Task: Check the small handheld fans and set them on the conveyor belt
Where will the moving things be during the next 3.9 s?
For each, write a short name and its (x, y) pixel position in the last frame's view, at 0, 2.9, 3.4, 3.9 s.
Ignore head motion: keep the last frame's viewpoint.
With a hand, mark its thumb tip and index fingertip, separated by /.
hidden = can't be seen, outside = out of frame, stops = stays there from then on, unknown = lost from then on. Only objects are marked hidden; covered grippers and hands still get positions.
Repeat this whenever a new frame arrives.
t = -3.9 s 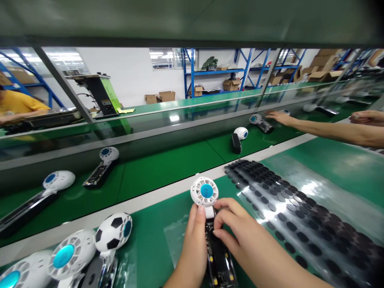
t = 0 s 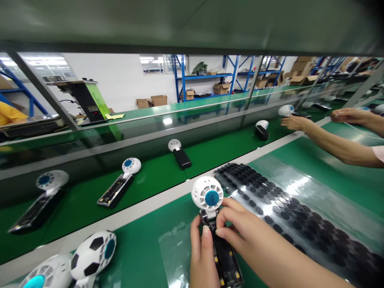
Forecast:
white and black handheld fan: (215, 228) (245, 129) stops
white and black handheld fan: (120, 181) (202, 235) (207, 240) (208, 238)
left hand: (203, 222)/(202, 216) (192, 220)/(210, 230) (198, 223)/(201, 216) (200, 225)/(202, 216)

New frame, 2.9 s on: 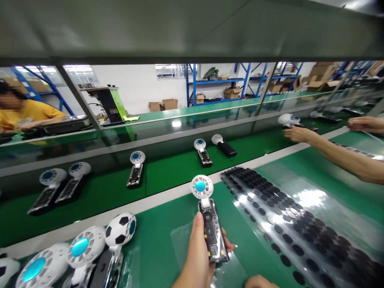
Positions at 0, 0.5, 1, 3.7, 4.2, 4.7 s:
white and black handheld fan: (209, 218) (213, 219) (213, 219) (178, 154) stops
white and black handheld fan: (136, 169) (136, 169) (136, 169) (207, 161) (212, 201) (216, 204)
left hand: (199, 212)/(215, 223) (205, 215)/(207, 212) (207, 217)/(208, 212) (213, 167)/(210, 168) (204, 199)/(215, 205) (209, 199)/(216, 200)

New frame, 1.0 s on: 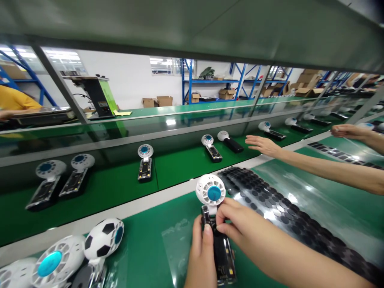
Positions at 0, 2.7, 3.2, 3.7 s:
white and black handheld fan: (216, 227) (174, 151) stops
white and black handheld fan: (145, 162) (204, 160) (210, 204) (215, 207)
left hand: (204, 221)/(205, 214) (210, 166)/(207, 168) (201, 201)/(212, 207) (206, 201)/(213, 201)

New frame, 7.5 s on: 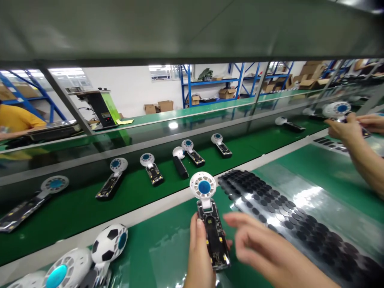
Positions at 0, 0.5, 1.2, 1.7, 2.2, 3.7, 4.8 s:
white and black handheld fan: (209, 220) (214, 219) (214, 218) (209, 219) (169, 171) (188, 160) (188, 160)
white and black handheld fan: (151, 169) (151, 169) (151, 169) (151, 169) (151, 169) (212, 226) (215, 223)
left hand: (199, 217)/(203, 212) (204, 218)/(203, 213) (203, 219)/(203, 216) (211, 225)/(211, 221) (168, 165)/(167, 167) (200, 218)/(204, 213) (203, 221)/(205, 214)

